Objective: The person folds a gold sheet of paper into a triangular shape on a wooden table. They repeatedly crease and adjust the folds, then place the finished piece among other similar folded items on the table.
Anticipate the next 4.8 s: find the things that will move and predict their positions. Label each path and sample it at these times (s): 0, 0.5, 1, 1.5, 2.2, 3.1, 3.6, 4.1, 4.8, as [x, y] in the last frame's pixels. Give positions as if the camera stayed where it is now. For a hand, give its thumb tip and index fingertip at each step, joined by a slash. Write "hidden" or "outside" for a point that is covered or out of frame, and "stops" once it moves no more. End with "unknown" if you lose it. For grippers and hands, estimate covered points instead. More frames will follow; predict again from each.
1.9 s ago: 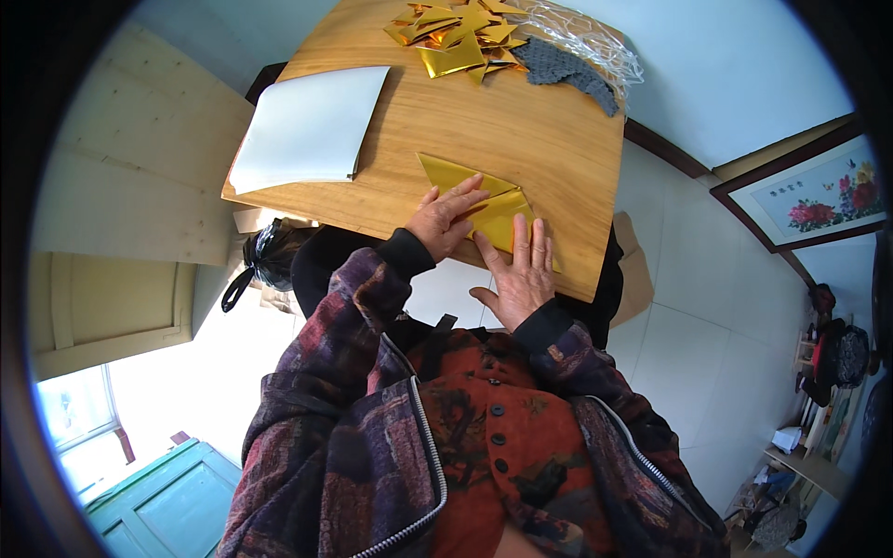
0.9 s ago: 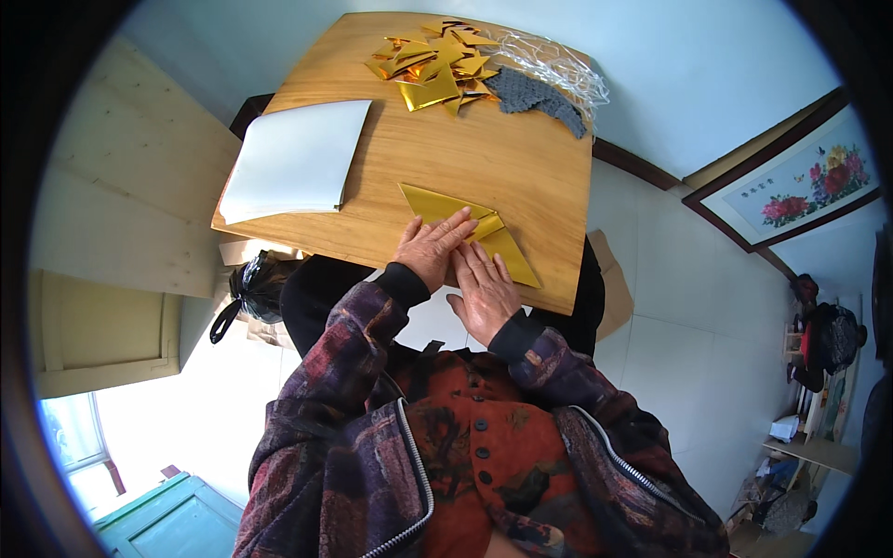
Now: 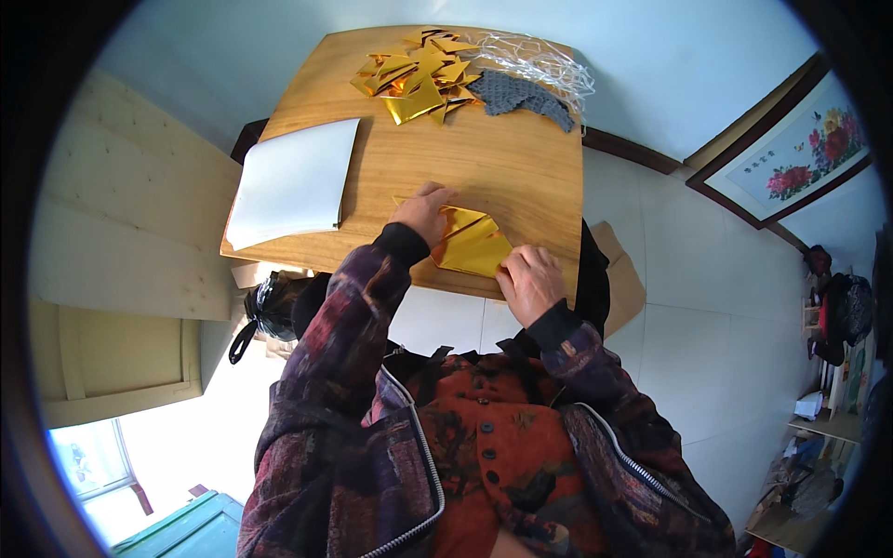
gold foil paper sheet: [470, 240] [470, 236] [465, 265] [471, 255] stops
left hand: [438, 220]/[455, 198] [443, 219]/[443, 214] [438, 292]/[443, 281] [435, 263]/[445, 255] [440, 251]/[449, 238] stops
right hand: [499, 279]/[507, 269] [505, 258]/[510, 238] [507, 283]/[504, 258] [496, 313]/[499, 255] [499, 319]/[495, 261] [493, 322]/[493, 257] [485, 322]/[481, 257] [485, 322]/[481, 259] unknown

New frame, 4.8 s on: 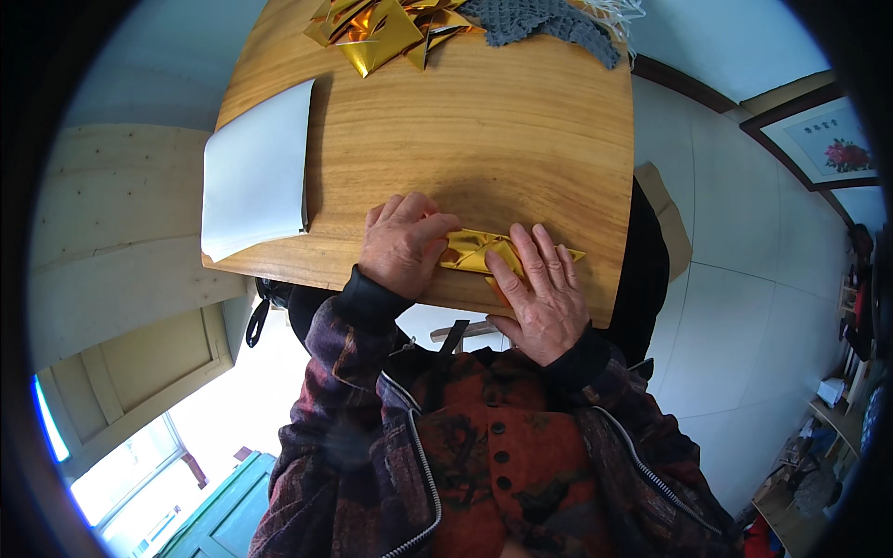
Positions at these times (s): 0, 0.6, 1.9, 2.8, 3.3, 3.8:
gold foil paper sheet: [476, 251] [476, 252] [474, 241] [485, 233] [482, 233] [489, 239]
left hand: [439, 243]/[454, 226] [435, 246]/[451, 228] [443, 231]/[458, 219] [464, 254]/[466, 221] [502, 312]/[488, 234] [489, 305]/[511, 247]

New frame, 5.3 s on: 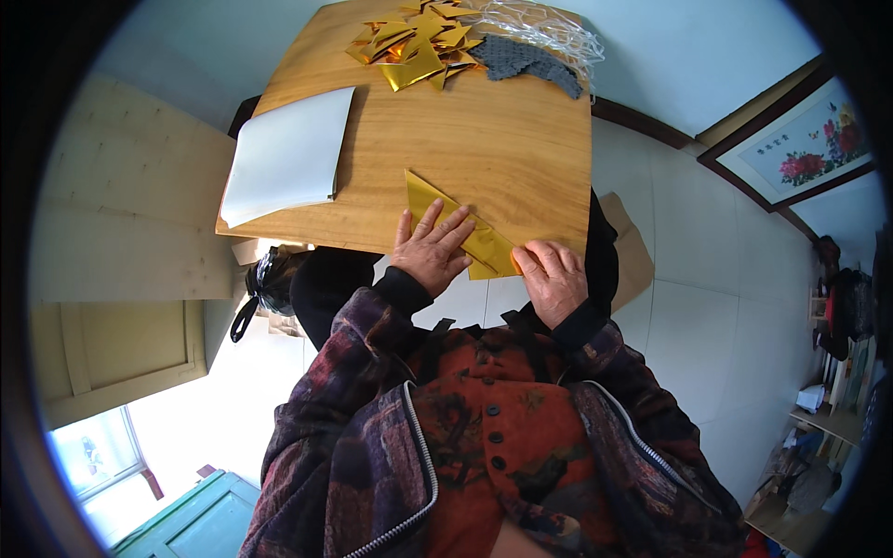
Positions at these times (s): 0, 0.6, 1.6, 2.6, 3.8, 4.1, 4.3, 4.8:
gold foil paper sheet: [470, 234] [479, 232] [504, 211] [503, 200] stops
left hand: [468, 261]/[469, 223] [467, 246]/[484, 227] [493, 248]/[510, 221] [481, 245]/[510, 223] [488, 255]/[512, 223] [482, 246]/[508, 214] [479, 245]/[507, 213] [483, 243]/[513, 217]
right hand: [529, 273]/[518, 252] [509, 298]/[513, 299] [514, 292]/[516, 289] [517, 244]/[522, 246] [528, 241]/[532, 244] [525, 230]/[530, 234] stops

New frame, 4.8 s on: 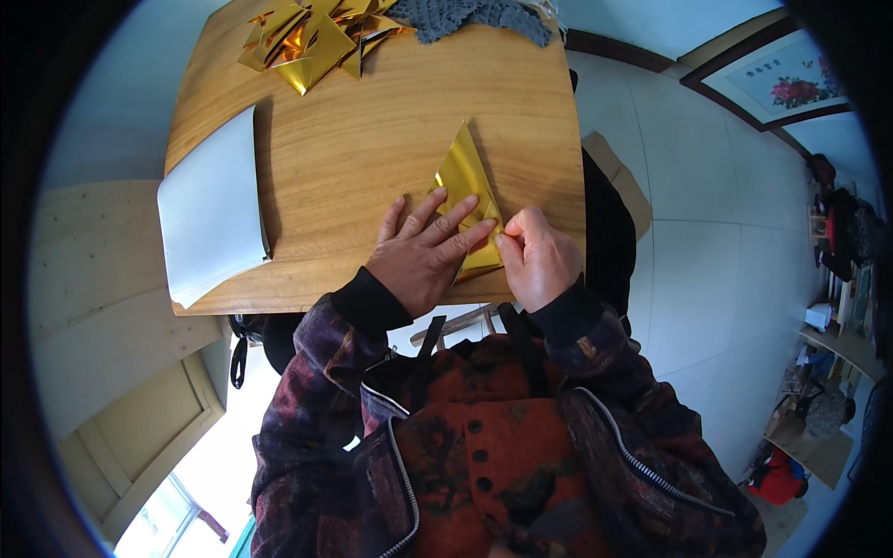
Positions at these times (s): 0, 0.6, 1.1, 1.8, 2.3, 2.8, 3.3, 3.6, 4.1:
right hand: [501, 237]/[515, 234] [503, 235]/[515, 234] [491, 295]/[489, 256] [511, 277]/[514, 246] [511, 245]/[522, 249] [511, 245]/[524, 251] [509, 246]/[525, 251] [508, 247]/[524, 249] [479, 313]/[474, 259]

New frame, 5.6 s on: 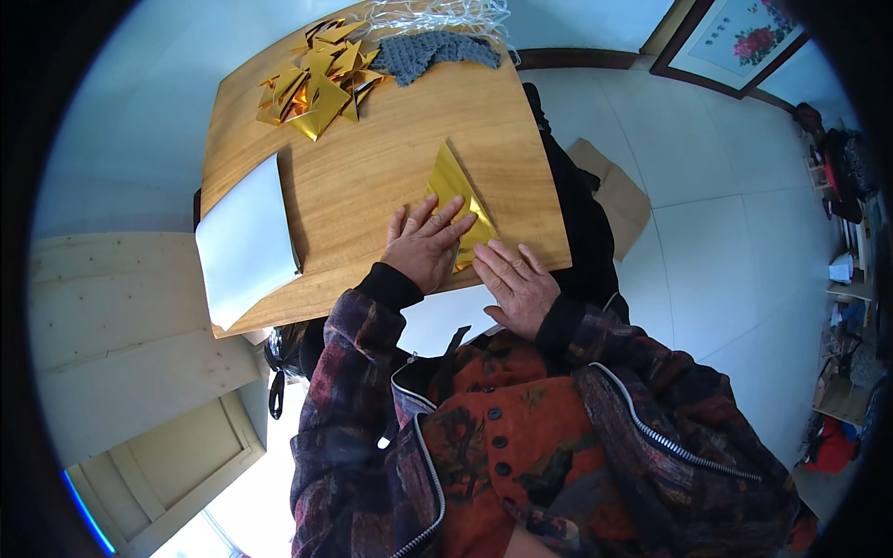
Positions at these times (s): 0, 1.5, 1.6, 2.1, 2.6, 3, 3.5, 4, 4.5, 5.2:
gold foil paper sheet: [460, 209] [463, 216] [470, 233] [480, 254] [432, 300] [431, 276] [466, 262] [495, 251] [478, 249] [471, 253]
left hand: [455, 247]/[470, 219] [459, 250]/[472, 222] [465, 270]/[480, 238] [443, 293]/[425, 256] [423, 287]/[431, 267] [448, 307]/[441, 268] [448, 304]/[446, 298] [430, 250]/[432, 245] [443, 251]/[445, 213] [431, 263]/[434, 234]
right hand: [491, 309]/[476, 264] [528, 279]/[529, 249] [529, 287]/[532, 251] [525, 273]/[513, 253] [478, 309]/[463, 277] [474, 299]/[467, 286] [480, 296]/[457, 282] [478, 251]/[476, 237] [491, 238]/[477, 231] [500, 247]/[480, 234]

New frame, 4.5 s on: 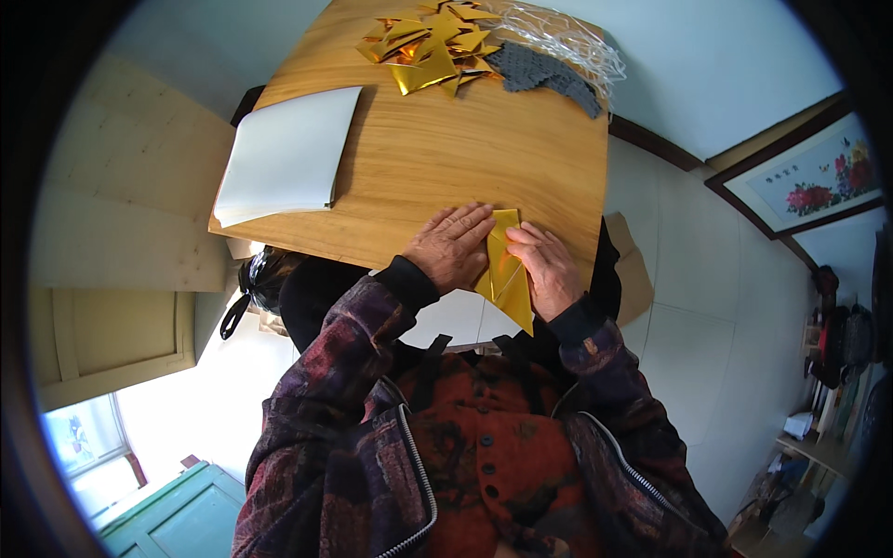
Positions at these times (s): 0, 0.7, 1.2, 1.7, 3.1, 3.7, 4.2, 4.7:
left hand: [471, 252]/[490, 219] [457, 258]/[475, 232] [494, 247]/[505, 209] [493, 274]/[514, 226] [492, 282]/[519, 237] [484, 266]/[517, 234] [486, 277]/[519, 233] [484, 267]/[517, 229]
right hand: [522, 260]/[513, 248] [526, 272]/[514, 253] [525, 273]/[512, 253] [532, 305]/[518, 273] [529, 298]/[525, 286] [524, 259]/[532, 263] [530, 264]/[536, 269] [526, 257]/[539, 263]

